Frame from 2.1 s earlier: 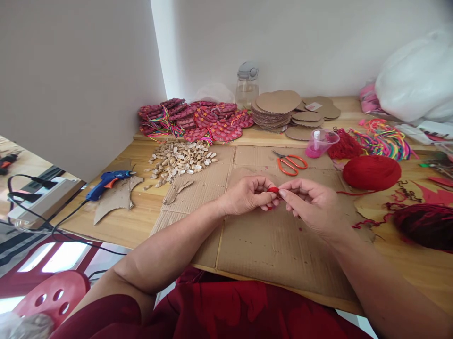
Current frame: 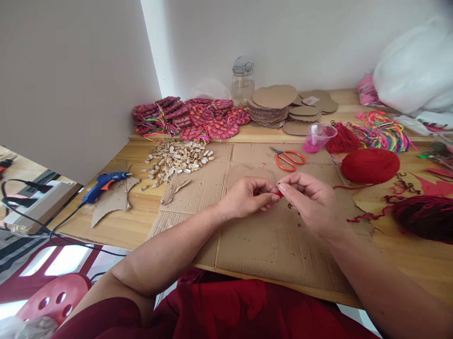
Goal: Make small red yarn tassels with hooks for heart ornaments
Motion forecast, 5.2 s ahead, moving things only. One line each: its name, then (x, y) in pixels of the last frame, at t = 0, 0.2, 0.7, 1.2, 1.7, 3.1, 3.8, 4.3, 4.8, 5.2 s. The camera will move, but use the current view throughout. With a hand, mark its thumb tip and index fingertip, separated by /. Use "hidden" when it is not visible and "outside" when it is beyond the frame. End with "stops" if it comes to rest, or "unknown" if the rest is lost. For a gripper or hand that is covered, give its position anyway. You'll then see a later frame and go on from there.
small red yarn tassel: (278, 194) (279, 193) (272, 200) (269, 210) (266, 211) (271, 219) (267, 203) (269, 201) (272, 207) (274, 208)
dark red crinkled yarn strand: (291, 206) (284, 188) (283, 189) (288, 201) (284, 194) (284, 197) (282, 192) (281, 189) (285, 192) (287, 193)
left hand: (281, 197)/(277, 198) (285, 200)/(276, 191) (282, 186)/(278, 202) (287, 196)/(286, 207) (283, 198)/(284, 206) (289, 210)/(293, 221) (278, 191)/(280, 202) (277, 182)/(280, 200) (284, 191)/(288, 206) (287, 195)/(290, 207)
right hand: (280, 185)/(279, 189) (285, 181)/(284, 185) (284, 179)/(285, 183) (277, 183)/(279, 187) (284, 175)/(280, 178) (287, 180)/(290, 186) (276, 191)/(273, 186) (283, 181)/(285, 187) (286, 178)/(289, 185) (290, 178)/(292, 184)

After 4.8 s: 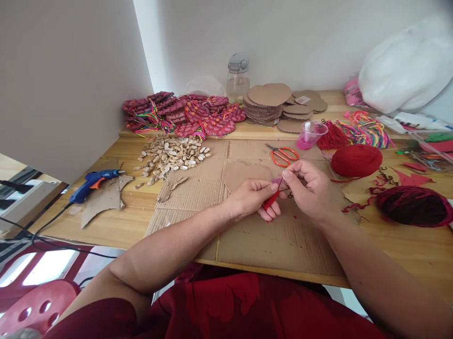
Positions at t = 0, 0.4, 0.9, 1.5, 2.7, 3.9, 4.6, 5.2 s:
small red yarn tassel: (270, 201) (272, 201) (267, 211) (262, 187) (259, 186) (259, 181) (257, 185) (255, 185)
dark red crinkled yarn strand: (282, 186) (284, 186) (283, 188) (267, 170) (271, 182) (271, 176) stops
left hand: (281, 185)/(285, 198) (285, 188)/(287, 200) (285, 196)/(287, 204) (268, 169)/(274, 176) (259, 161)/(263, 168) stops
right hand: (283, 172)/(285, 178) (287, 172)/(289, 177) (282, 176)/(284, 182) (271, 181)/(268, 186) (259, 191)/(253, 196) (255, 193)/(258, 205) (263, 187)/(256, 187) (255, 196)/(248, 202)

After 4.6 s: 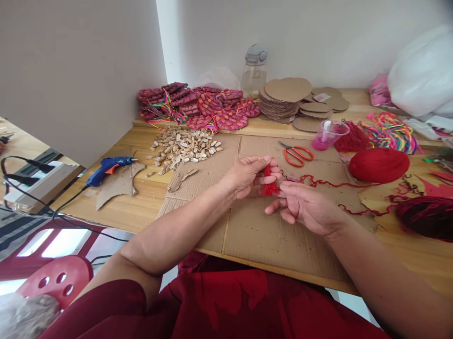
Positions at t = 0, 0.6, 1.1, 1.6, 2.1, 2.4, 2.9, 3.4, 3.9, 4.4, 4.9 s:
small red yarn tassel: (269, 183) (267, 183) (267, 184) (269, 182) (271, 193) (271, 196) (274, 201) (275, 200) (273, 205) (275, 195) (278, 196)
dark red crinkled yarn strand: (285, 176) (286, 175) (286, 175) (307, 177) (288, 172) (290, 170) (289, 172) (292, 174) (290, 181) (292, 183) (294, 182)
left hand: (270, 157)/(275, 165) (270, 157)/(276, 164) (269, 157)/(276, 164) (277, 162)/(281, 169) (285, 167)/(286, 175) (293, 172)/(290, 184) (293, 178)/(291, 189) (292, 177)/(288, 188) (294, 184)/(288, 195) (289, 176)/(294, 183) (287, 177)/(292, 187)
right hand: (276, 185)/(268, 185) (268, 193)/(258, 199) (264, 196)/(257, 202) (272, 191)/(267, 180) (266, 196)/(266, 197) (286, 188)/(279, 185) (301, 169)/(292, 171) (306, 170)/(293, 165) (293, 177)/(291, 184) (303, 173)/(299, 178) (303, 175)/(299, 177)

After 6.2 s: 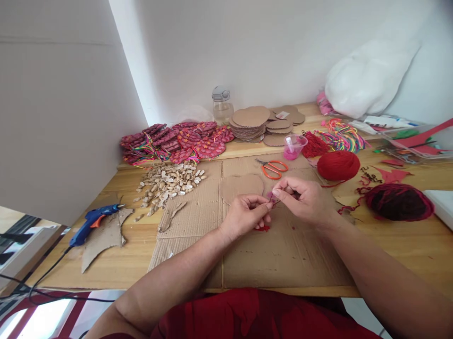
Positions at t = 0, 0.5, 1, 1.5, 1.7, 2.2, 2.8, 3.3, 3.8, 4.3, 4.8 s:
small red yarn tassel: (263, 226) (263, 220) (262, 225) (262, 226) (262, 220) (263, 227) (261, 228) (259, 218) (260, 216) (258, 221) (253, 216)
dark red crinkled yarn strand: (273, 199) (273, 195) (277, 197) (277, 196) (275, 197) (278, 197) (277, 201) (262, 192) (266, 191) (260, 189) (261, 192)
left hand: (274, 203)/(272, 209) (269, 198)/(273, 205) (273, 201)/(274, 207) (273, 202)/(271, 207) (269, 193)/(273, 205) (275, 203)/(276, 209) (272, 205)/(271, 211) (266, 192)/(264, 196) (269, 194)/(268, 197) (264, 191)/(263, 196) (265, 192)/(262, 196)
right hand: (275, 191)/(276, 196) (284, 182)/(282, 188) (285, 181)/(283, 183) (286, 183)/(286, 185) (286, 183)/(286, 186) (285, 183)/(286, 185) (284, 176)/(281, 176) (264, 200)/(268, 209) (256, 205)/(256, 215) (253, 212)/(257, 222) (258, 211)/(253, 210)

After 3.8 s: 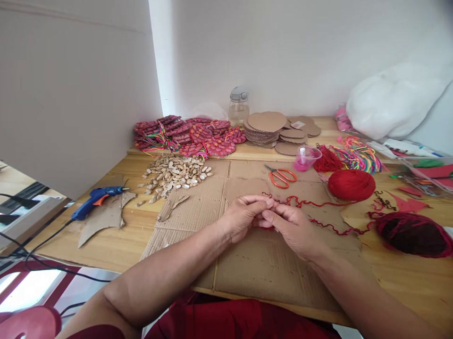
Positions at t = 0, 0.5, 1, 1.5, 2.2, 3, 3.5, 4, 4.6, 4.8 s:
small red yarn tassel: (263, 223) (260, 227) (256, 222) (256, 226) (256, 231) (255, 225) (261, 231) (262, 234) (260, 241) (261, 240)
orange-handled scissors: (279, 175) (279, 175) (279, 175) (279, 175) (279, 175) (279, 175) (277, 176) (293, 176) (323, 265) (313, 259)
dark red crinkled yarn strand: (273, 198) (268, 195) (267, 198) (267, 200) (278, 205) (276, 198) (276, 204) (277, 204) (281, 211) (278, 210)
left hand: (276, 202)/(274, 204) (272, 197)/(269, 202) (273, 200)/(268, 203) (274, 208)/(270, 213) (275, 215)/(273, 220) (274, 204)/(270, 208) (273, 210)/(271, 215) (273, 212)/(269, 214) (273, 219)/(269, 219) (273, 219)/(268, 219)
right hand: (261, 211)/(259, 221) (256, 217)/(258, 229) (261, 218)/(256, 215) (270, 203)/(265, 206) (282, 194)/(283, 198) (290, 191)/(286, 204) (281, 178)/(285, 177) (293, 179)/(294, 183) (317, 252)/(311, 282) (308, 244)/(304, 278)

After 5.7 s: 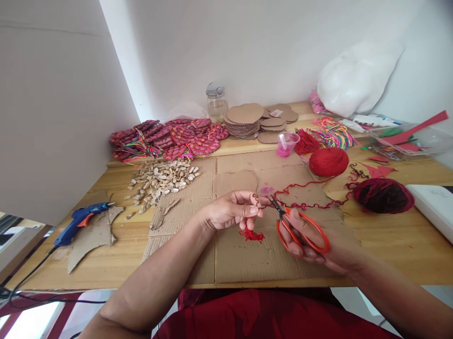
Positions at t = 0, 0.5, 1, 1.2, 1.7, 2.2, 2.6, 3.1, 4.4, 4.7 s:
small red yarn tassel: (251, 232) (251, 228) (249, 213) (243, 212) (243, 211) (245, 213) (246, 214) (246, 214) hidden hidden
orange-handled scissors: (291, 223) (300, 196) (277, 173) stops
dark red crinkled yarn strand: (258, 201) (257, 198) (257, 188) (253, 187) (253, 182) (258, 186) (260, 185) (261, 186) (249, 193) (248, 193)
left hand: (261, 211)/(257, 210) (261, 208)/(259, 210) (261, 195)/(256, 197) (261, 192)/(255, 197) (260, 192)/(255, 197) (261, 194)/(257, 198) (263, 194)/(259, 199) (263, 194)/(258, 198) (251, 197)/(253, 204) (249, 196)/(251, 205)
right hand: (288, 213)/(292, 243) (289, 192)/(297, 212) (268, 186)/(276, 198) (251, 195)/(250, 205) (250, 181)/(252, 184) (259, 176)/(258, 177) (261, 175)/(260, 175) (265, 174)/(259, 173) (253, 194)/(248, 191) (253, 192)/(248, 189)

